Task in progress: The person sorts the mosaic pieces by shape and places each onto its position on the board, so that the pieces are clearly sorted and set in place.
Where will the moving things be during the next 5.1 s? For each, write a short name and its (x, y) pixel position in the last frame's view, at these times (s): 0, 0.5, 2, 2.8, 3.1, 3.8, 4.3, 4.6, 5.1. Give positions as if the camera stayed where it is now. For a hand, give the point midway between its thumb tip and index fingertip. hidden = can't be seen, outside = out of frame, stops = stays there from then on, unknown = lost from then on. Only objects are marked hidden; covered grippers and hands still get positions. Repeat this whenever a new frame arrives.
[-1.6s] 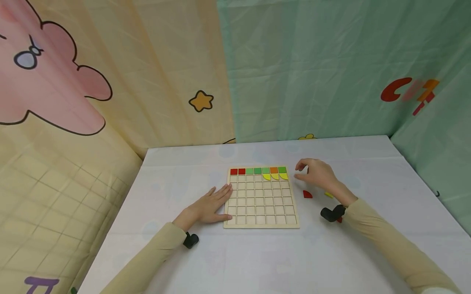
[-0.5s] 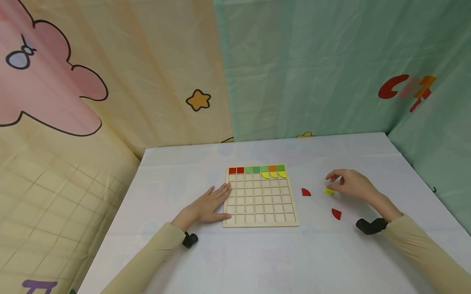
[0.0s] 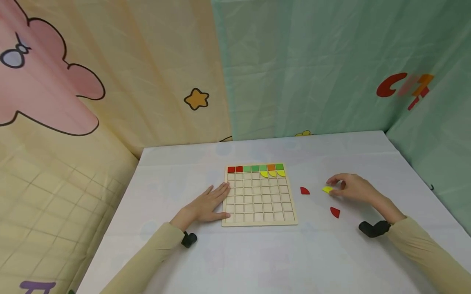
yellow quarter-circle mosaic piece: (327, 189) (326, 191) (322, 196) (320, 190) (314, 185) (291, 177) (276, 172) (268, 170) (258, 172)
right hand: (329, 191) (328, 194) (326, 197) (323, 194) (317, 187) (293, 179) (278, 174) (270, 173) (260, 174)

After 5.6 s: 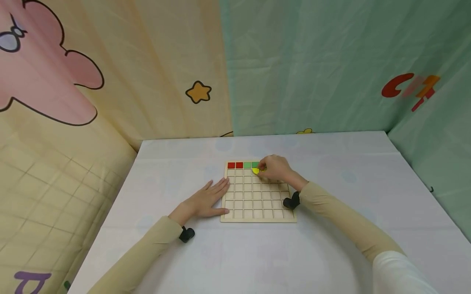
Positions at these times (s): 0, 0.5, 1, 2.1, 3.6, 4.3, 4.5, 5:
right hand: (256, 173) (256, 173) (255, 172) (276, 167) (307, 188) (309, 192) stops

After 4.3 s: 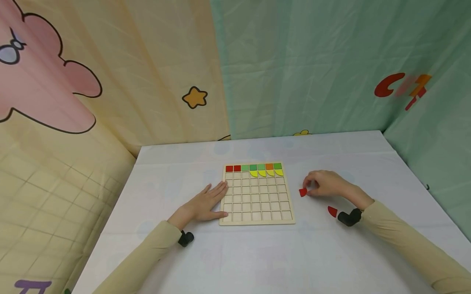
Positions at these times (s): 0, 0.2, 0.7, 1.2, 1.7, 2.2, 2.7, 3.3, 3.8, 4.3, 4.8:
red quarter-circle mosaic piece: (303, 192) (303, 194) (303, 194) (303, 193) (300, 190) (290, 183) (278, 177) (265, 174) (255, 172) (248, 172) (244, 174)
right hand: (306, 193) (307, 195) (305, 196) (306, 196) (302, 192) (292, 185) (279, 180) (267, 177) (256, 175) (248, 175) (245, 177)

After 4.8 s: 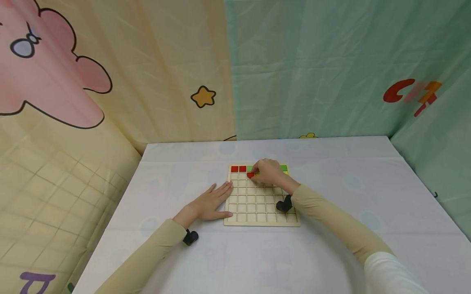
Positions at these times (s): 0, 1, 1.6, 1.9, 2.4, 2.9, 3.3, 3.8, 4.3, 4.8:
right hand: (250, 177) (250, 177) (253, 174) (262, 170) (280, 168) (303, 173) (320, 180) (335, 188) (340, 212) (339, 221)

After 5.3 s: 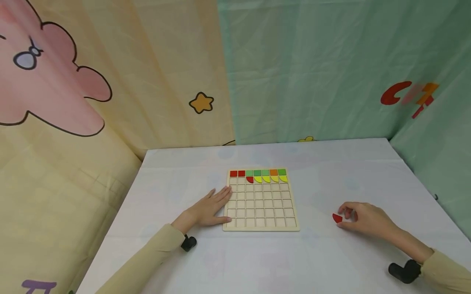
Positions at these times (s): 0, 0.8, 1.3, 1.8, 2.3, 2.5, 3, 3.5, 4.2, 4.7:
red quarter-circle mosaic piece: (337, 218) (336, 218) (325, 208) (311, 200) (291, 190) (283, 186) (267, 180) (257, 178) (245, 177) (242, 179)
right hand: (339, 223) (341, 223) (331, 213) (315, 204) (294, 194) (286, 190) (269, 183) (257, 182) (244, 179) (242, 180)

